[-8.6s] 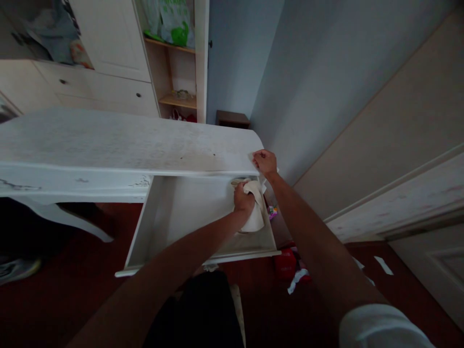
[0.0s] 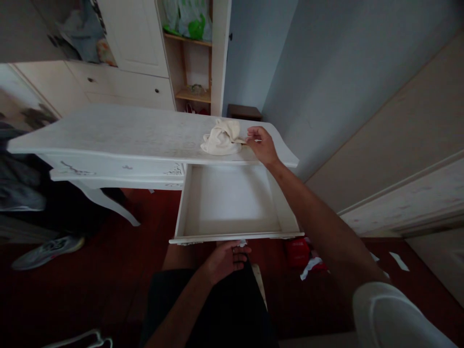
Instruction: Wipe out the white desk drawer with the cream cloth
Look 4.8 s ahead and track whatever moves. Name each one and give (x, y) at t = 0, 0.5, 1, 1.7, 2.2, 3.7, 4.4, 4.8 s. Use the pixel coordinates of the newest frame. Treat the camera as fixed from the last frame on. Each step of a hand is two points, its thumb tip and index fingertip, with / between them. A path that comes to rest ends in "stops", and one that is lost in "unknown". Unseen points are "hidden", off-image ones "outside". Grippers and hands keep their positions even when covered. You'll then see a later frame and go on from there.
cream cloth: (221, 137) (221, 137) (221, 138) (221, 137) (221, 137) (220, 138) (209, 138) (244, 171)
white desk drawer: (233, 204) (233, 204) (231, 201) (233, 188) (231, 177) (225, 169) stops
left hand: (241, 242)/(246, 245) (243, 240)/(246, 247) (243, 232)/(247, 246) (242, 204)/(247, 214) (235, 180)/(238, 184) (173, 135)/(178, 137) (175, 138)/(174, 142) (175, 138)/(174, 141)

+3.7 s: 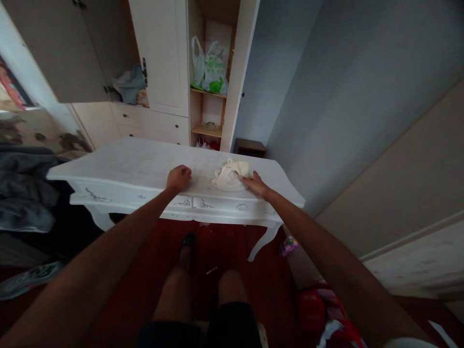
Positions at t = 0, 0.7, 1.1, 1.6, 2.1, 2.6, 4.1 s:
cream cloth: (231, 175) (222, 175) (253, 209) (235, 213) (219, 217) (218, 216) (203, 222)
right hand: (237, 177)/(248, 170) (219, 185)/(223, 175) (246, 223)/(249, 210) unknown

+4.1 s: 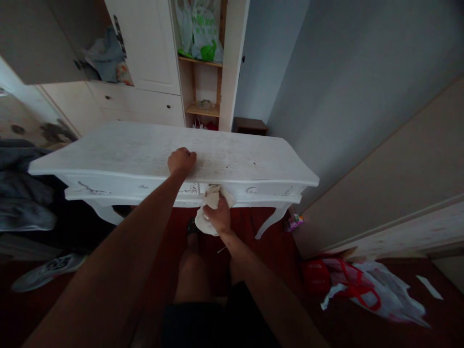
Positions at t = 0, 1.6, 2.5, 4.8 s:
cream cloth: (212, 208) (329, 149) (267, 155) (270, 157)
right hand: (205, 207)/(211, 195) (326, 152)/(345, 132) (280, 153)/(280, 140) (313, 145)/(309, 157)

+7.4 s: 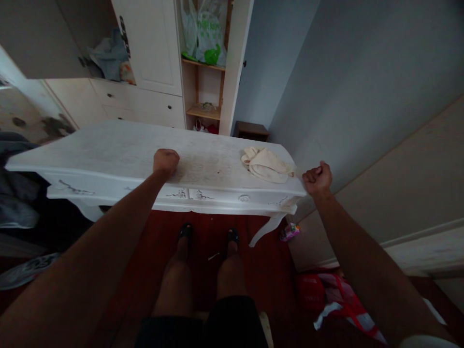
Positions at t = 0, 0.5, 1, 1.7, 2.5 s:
white desk drawer: (240, 198) (240, 198) (239, 197) (242, 205) (246, 231)

